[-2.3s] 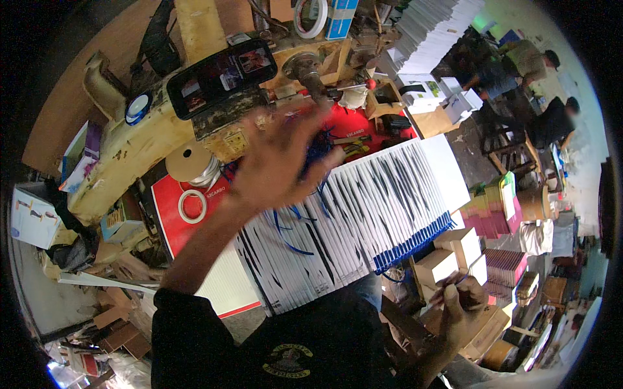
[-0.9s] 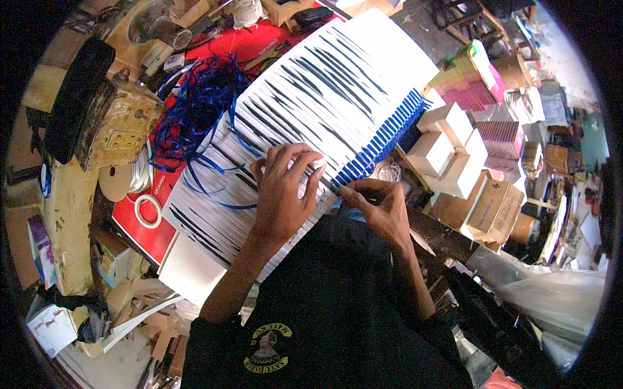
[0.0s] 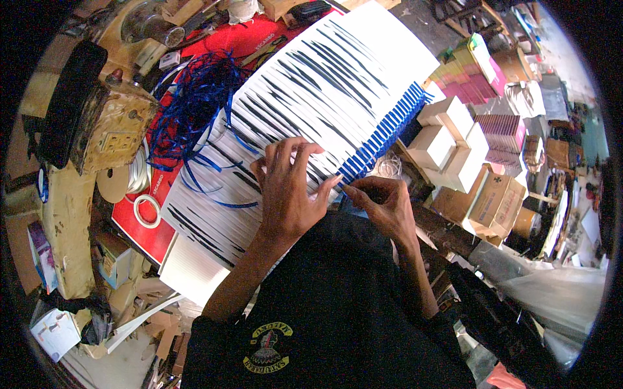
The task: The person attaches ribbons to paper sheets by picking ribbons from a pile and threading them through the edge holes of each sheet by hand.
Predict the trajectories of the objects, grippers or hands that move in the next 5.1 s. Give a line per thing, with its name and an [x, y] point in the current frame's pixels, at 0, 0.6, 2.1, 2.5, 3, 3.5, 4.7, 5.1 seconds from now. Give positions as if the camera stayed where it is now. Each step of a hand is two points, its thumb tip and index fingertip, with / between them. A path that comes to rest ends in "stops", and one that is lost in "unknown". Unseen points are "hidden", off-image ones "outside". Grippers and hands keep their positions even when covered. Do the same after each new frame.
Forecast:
blue satin ribbon: [222, 203] [197, 191] [336, 189] [338, 186] [334, 187] [334, 187] hidden hidden
blue satin ribbon: hidden hidden hidden hidden [239, 122] [356, 215] [333, 193] [334, 189]
left hand: [335, 179]/[319, 150] [250, 207]/[248, 201] [326, 179]/[320, 158] [329, 185]/[320, 156] [245, 146]/[248, 139] [340, 219]/[343, 205] [309, 181]/[307, 162] [325, 189]/[310, 163]
right hand: [347, 190]/[351, 189] [351, 209]/[351, 202] [342, 196]/[344, 197] [345, 194]/[346, 191] [360, 192]/[361, 184] [409, 201]/[394, 199] [339, 198]/[345, 198] [339, 197]/[343, 200]

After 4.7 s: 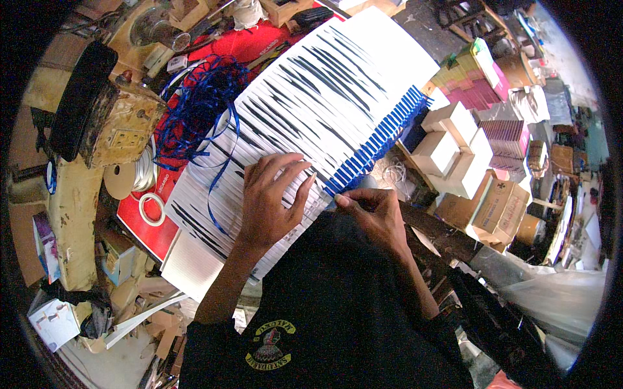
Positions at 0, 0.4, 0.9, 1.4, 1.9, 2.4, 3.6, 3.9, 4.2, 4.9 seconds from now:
blue satin ribbon: [214, 185] [214, 185] [214, 185] [214, 185] [234, 162] [336, 205] [396, 252] [337, 254] [353, 255] [365, 227]
left hand: [308, 182]/[306, 164] [324, 190]/[309, 164] [323, 187]/[309, 162] [247, 180]/[237, 166] [248, 208]/[242, 200] [323, 230]/[318, 222] [254, 242]/[253, 233] [324, 259]/[316, 225] [338, 263]/[334, 252] [347, 283]/[342, 264]
right hand: [338, 200]/[344, 200] [338, 198]/[342, 201] [338, 195]/[343, 203] [364, 230]/[372, 223] [323, 221]/[324, 211] [370, 185]/[346, 182] [517, 226]/[504, 219] [357, 273]/[359, 245] [364, 271]/[375, 250] [358, 297]/[358, 274]

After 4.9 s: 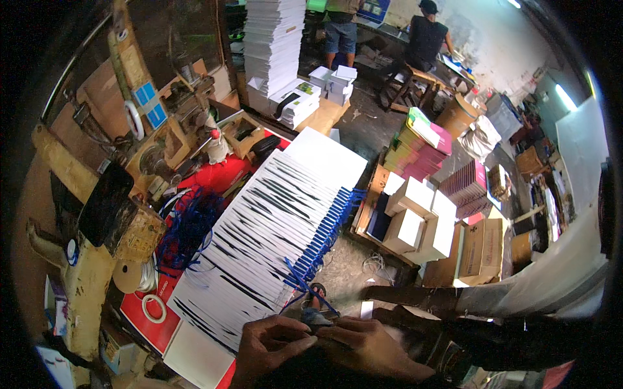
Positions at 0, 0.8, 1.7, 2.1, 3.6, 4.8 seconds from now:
blue satin ribbon: [313, 297] [302, 323] [295, 321] [297, 308] [288, 288] [288, 288]
left hand: [311, 341]/[305, 329] [300, 336]/[299, 333] [293, 328]/[291, 328] [268, 301]/[264, 293] [204, 288]/[203, 275] [229, 324]/[231, 321]
right hand: [324, 351]/[318, 332] [318, 342]/[318, 330] [299, 334]/[303, 333] [310, 315]/[312, 316] [314, 286]/[318, 287] [449, 281]/[450, 272]

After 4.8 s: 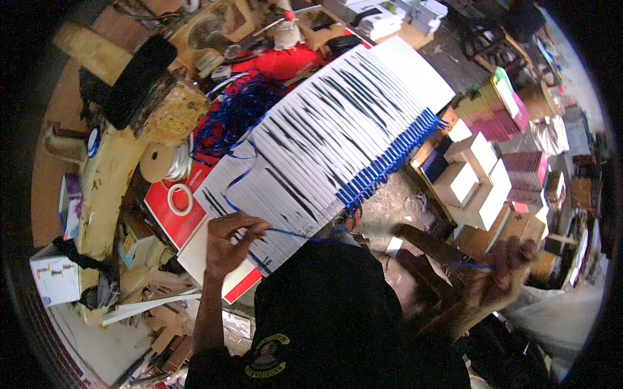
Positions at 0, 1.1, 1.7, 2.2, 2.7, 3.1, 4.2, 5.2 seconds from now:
blue satin ribbon: [336, 243] [338, 229] [341, 207] [342, 204] [339, 204] [339, 204] hidden hidden
blue satin ribbon: [245, 173] [245, 173] [245, 173] [245, 173] [275, 163] [341, 270] [336, 208] [336, 207]
left hand: [261, 227]/[263, 224] [333, 231]/[333, 229] [325, 192]/[324, 182] [336, 199]/[326, 182] [308, 192]/[306, 186] [331, 269]/[338, 261] [331, 201]/[326, 179] [335, 230]/[336, 219]
right hand: [517, 266]/[521, 258] [344, 249]/[344, 237] [347, 210]/[348, 216] [346, 207]/[349, 213] [374, 212]/[377, 203] [350, 288]/[350, 273] [337, 212]/[344, 219] [339, 232]/[340, 210]

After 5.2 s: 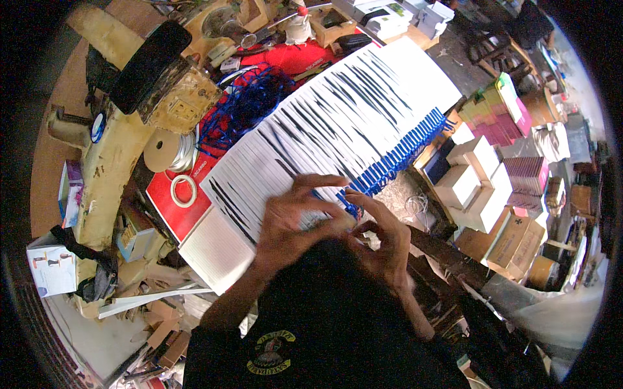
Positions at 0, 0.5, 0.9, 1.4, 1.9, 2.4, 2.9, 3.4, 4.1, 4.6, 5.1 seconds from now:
blue satin ribbon: [339, 202] [413, 238] [336, 227] [341, 207] [340, 204] [340, 204] [340, 204] [340, 204] hidden hidden hidden
blue satin ribbon: hidden hidden hidden hidden hidden [255, 151] [322, 216] [335, 184] [327, 228] [335, 237] [334, 217]
left hand: [343, 223]/[345, 212] [361, 275]/[369, 253] [329, 202]/[332, 184] [331, 193]/[327, 173] [315, 172]/[305, 154] [294, 178]/[295, 173] [292, 233]/[291, 226] [217, 191]/[217, 184] [320, 214]/[323, 212] [338, 240]/[336, 235] [319, 196]/[319, 185]
right hand: [347, 225]/[349, 203] [445, 211]/[431, 212] [351, 217]/[351, 219] [348, 214]/[346, 217] [346, 214]/[348, 216] [351, 217]/[351, 215] [370, 183]/[352, 190] [512, 186]/[503, 176] [358, 263]/[357, 254] [343, 258]/[343, 236] [345, 220]/[344, 219]

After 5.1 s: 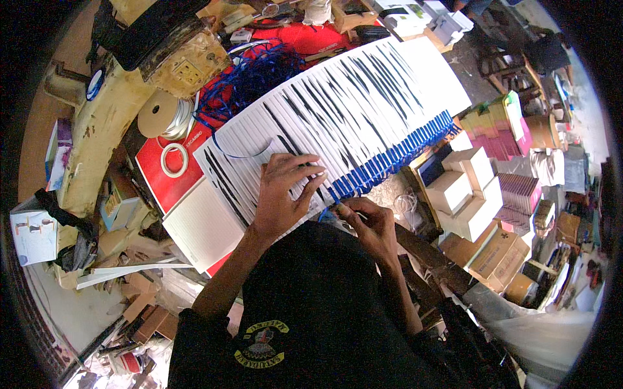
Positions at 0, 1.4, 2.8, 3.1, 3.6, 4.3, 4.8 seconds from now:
blue satin ribbon: [234, 157] [250, 160] [328, 205] [329, 205] [328, 198] stops
blue satin ribbon: hidden hidden hidden hidden hidden [239, 92] [275, 121]
left hand: [318, 180]/[320, 169] [246, 168]/[242, 155] [320, 185]/[313, 163] [327, 194]/[315, 163] [328, 194]/[315, 163] [247, 92]/[238, 101] [283, 145]/[280, 139]
right hand: [342, 208]/[340, 207] [361, 210]/[363, 205] [338, 212]/[339, 209] [339, 212]/[339, 209] [334, 204]/[340, 210] [395, 361]/[386, 330] [418, 351]/[415, 322]

